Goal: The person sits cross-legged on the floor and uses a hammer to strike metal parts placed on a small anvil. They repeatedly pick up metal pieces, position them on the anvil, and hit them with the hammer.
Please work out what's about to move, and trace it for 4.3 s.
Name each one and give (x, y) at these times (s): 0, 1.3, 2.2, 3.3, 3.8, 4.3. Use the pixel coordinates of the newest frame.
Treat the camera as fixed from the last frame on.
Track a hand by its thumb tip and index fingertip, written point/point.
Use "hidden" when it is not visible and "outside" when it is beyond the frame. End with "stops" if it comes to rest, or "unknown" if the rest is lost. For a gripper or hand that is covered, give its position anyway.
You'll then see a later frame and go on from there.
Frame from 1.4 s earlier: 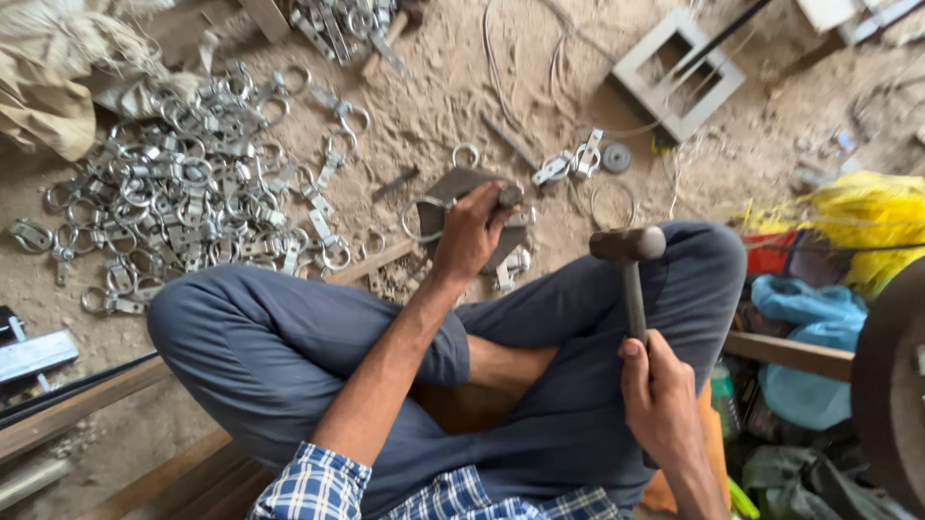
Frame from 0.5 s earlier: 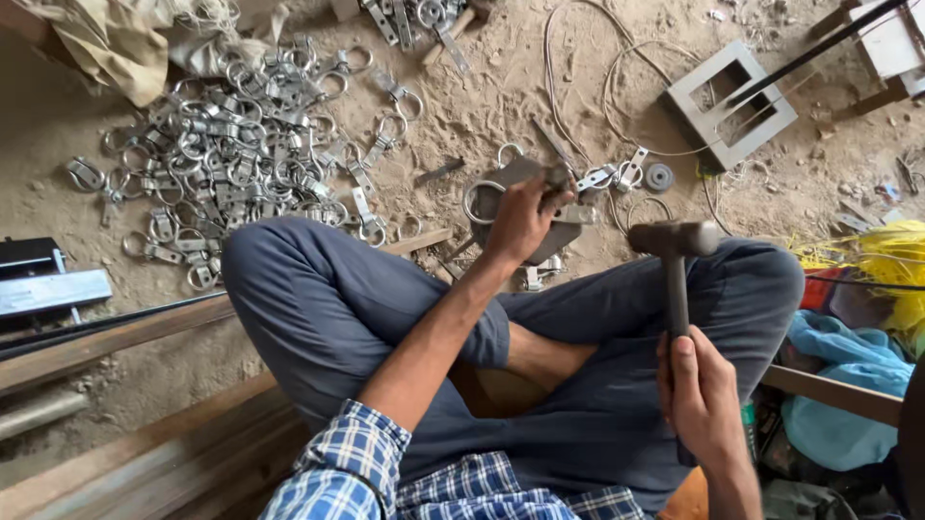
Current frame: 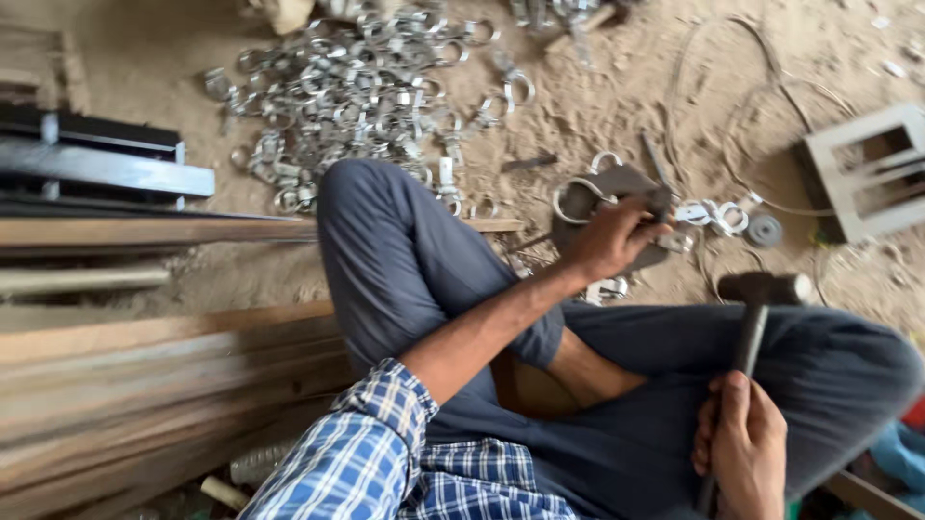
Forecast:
steel punch: (650, 207) (648, 201) (658, 214) (676, 221) (682, 222) (684, 227)
left hand: (668, 229)/(664, 216) (676, 223)/(681, 208) (680, 235)/(680, 218) (684, 241)/(688, 215) (686, 243)/(678, 229) (684, 247)/(687, 218)
right hand: (736, 376)/(710, 391) (745, 363)/(710, 380) (744, 368)/(709, 384) (755, 372)/(730, 382) unknown

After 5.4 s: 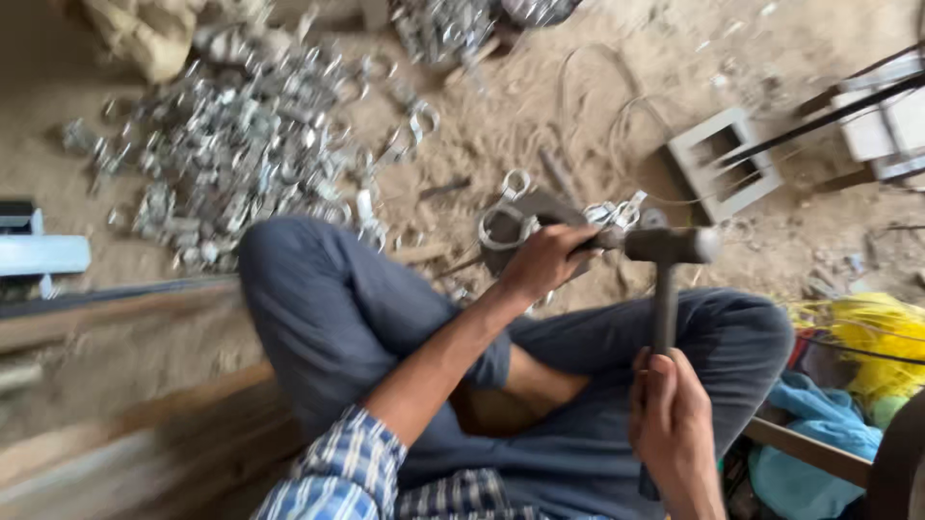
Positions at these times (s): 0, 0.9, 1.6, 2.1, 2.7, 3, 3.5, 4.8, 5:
metal hammer: (665, 303) (695, 335) (699, 335) (699, 330) (895, 479) (673, 314) (675, 362) (634, 294) (663, 339)
steel punch: (593, 243) (593, 244) (560, 228) (573, 240) (589, 251) (603, 261) (549, 228) (589, 249) (584, 256)
left hand: (596, 258)/(599, 232) (594, 262)/(594, 237) (587, 241)/(586, 229) (590, 251)/(589, 234) (591, 263)/(589, 245) (596, 271)/(603, 246) (574, 238)/(575, 224) (587, 268)/(594, 240) (590, 266)/(594, 241)
right hand: (656, 366)/(633, 378) (686, 355)/(672, 341) (693, 349)/(674, 335) (695, 347)/(670, 336) (810, 376)/(770, 366) (651, 350)/(642, 359) (675, 386)/(642, 391) (649, 339)/(649, 339) (659, 376)/(632, 384)

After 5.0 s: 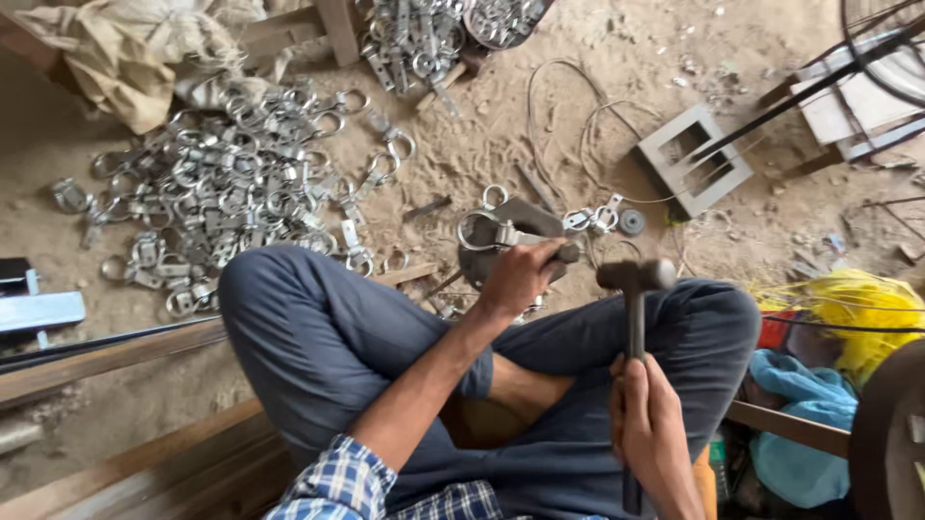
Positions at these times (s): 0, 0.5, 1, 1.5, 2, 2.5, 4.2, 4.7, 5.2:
metal hammer: (636, 326) (652, 352) (652, 343) (648, 343) (885, 333) (685, 301) hidden hidden (689, 298)
steel punch: (558, 256) (527, 229) (540, 224) (559, 226) (556, 235) (530, 235) (547, 226) (480, 235) (484, 235)
steel bracket with ring: (507, 234) (507, 234) (507, 234) (507, 234) (507, 234) (507, 234) (540, 247) (526, 250) (527, 245)
left hand: (564, 265)/(565, 241) (549, 234)/(549, 223) (561, 232)/(558, 221) (571, 237)/(567, 223) (565, 246)/(566, 225) (549, 241)/(548, 232) (537, 246)/(538, 224) (489, 274)/(469, 243) (475, 256)/(465, 242)
right hand: (636, 362)/(613, 373) (676, 374)/(629, 385) (675, 367)/(629, 380) (658, 366)/(626, 380) (800, 366)/(733, 352) (684, 332)/(652, 338) unknown

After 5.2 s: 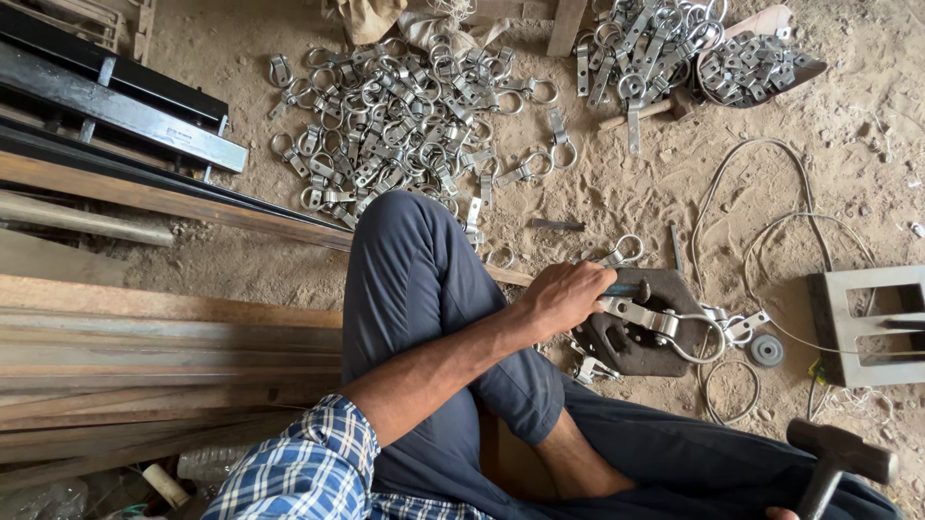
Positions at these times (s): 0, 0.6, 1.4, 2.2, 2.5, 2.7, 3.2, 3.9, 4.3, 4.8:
metal hammer: (821, 488) (807, 493) (724, 404) (771, 399) (766, 392) (769, 396) (743, 426) (677, 376) (703, 475) (713, 470)
steel punch: (622, 289) (619, 277) (616, 277) (624, 263) (620, 281) (631, 284) (638, 294) (617, 301) (613, 288) (616, 300)
left hand: (600, 303)/(598, 285) (601, 297)/(599, 273) (594, 297)/(590, 275) (626, 284)/(628, 276) (627, 293)/(629, 285) (633, 298)/(634, 289) (634, 312)/(635, 302) (632, 318)/(637, 295) (624, 305)/(629, 289) (626, 315)/(627, 299)
right hand: (792, 472)/(768, 467) (809, 509)/(785, 504) (737, 387)/(723, 395) (778, 397)/(759, 400) (768, 394)/(749, 397) (772, 396)/(753, 398) (748, 453)/(703, 447) (666, 419)/(666, 426) (708, 504)/(664, 493) (716, 498)/(670, 488)

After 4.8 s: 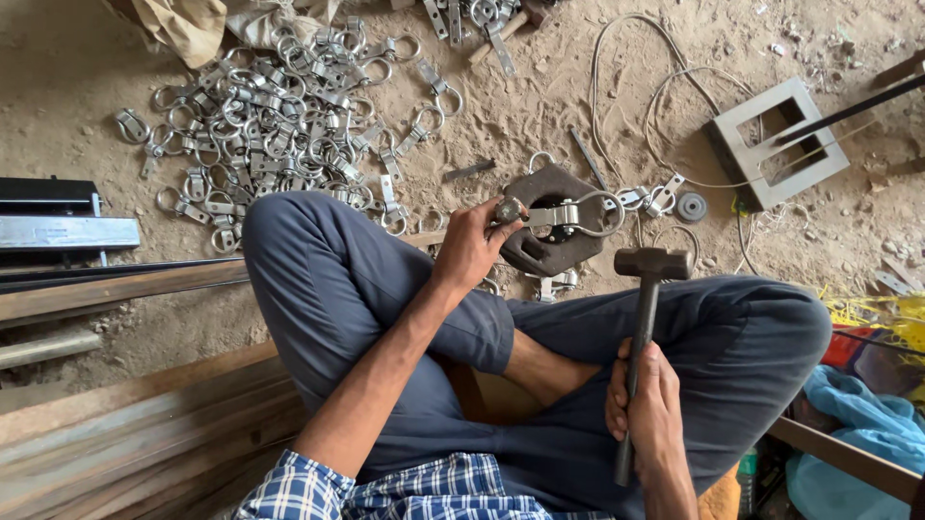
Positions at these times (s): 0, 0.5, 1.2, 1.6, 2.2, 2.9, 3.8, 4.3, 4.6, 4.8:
metal hammer: (643, 321) (657, 295) (664, 314) (651, 318) (677, 320) (677, 319) (678, 316) (667, 304) stops
steel punch: (504, 214) (528, 219) (492, 198) (431, 471) (444, 441) stops
steel bracket with ring: (564, 215) (564, 215) (564, 215) (564, 215) (564, 215) (545, 216) (552, 214) (534, 217) stops
left hand: (523, 223)/(519, 209) (529, 224)/(525, 197) (513, 214)/(513, 203) (423, 491)/(428, 462) (620, 251)/(625, 229) (606, 233)/(608, 216) (505, 207)/(504, 174) (496, 208)/(492, 186) (515, 199)/(488, 179) (516, 197)/(488, 177)
right hand: (652, 343)/(617, 353) (653, 337)/(627, 350) (656, 349)/(637, 364) (653, 349)/(632, 364) (681, 345)/(646, 350) (688, 334)/(654, 341) (689, 333)/(655, 340) (665, 330)/(649, 340) stops

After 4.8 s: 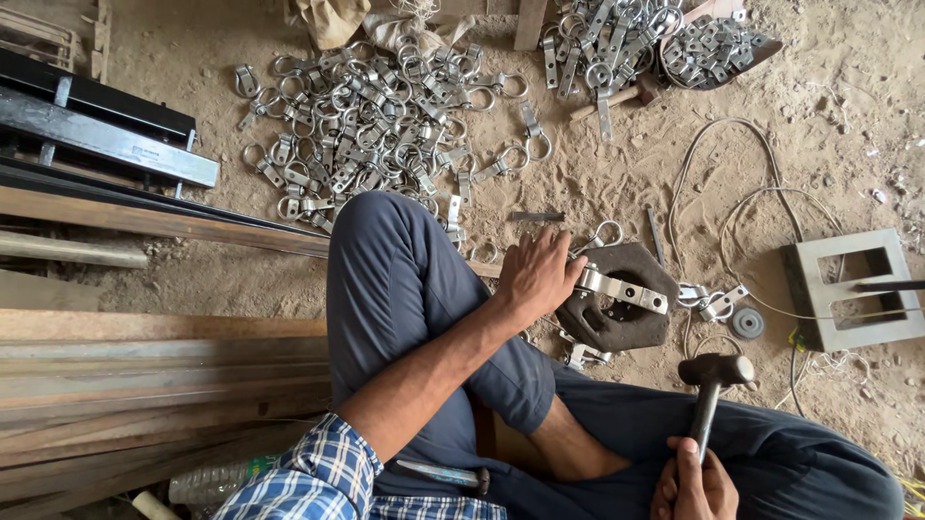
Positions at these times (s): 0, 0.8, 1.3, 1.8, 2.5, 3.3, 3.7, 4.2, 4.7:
left hand: (584, 259)/(562, 230) (598, 237)/(586, 189) (590, 246)/(588, 243) (602, 288)/(591, 247) stops

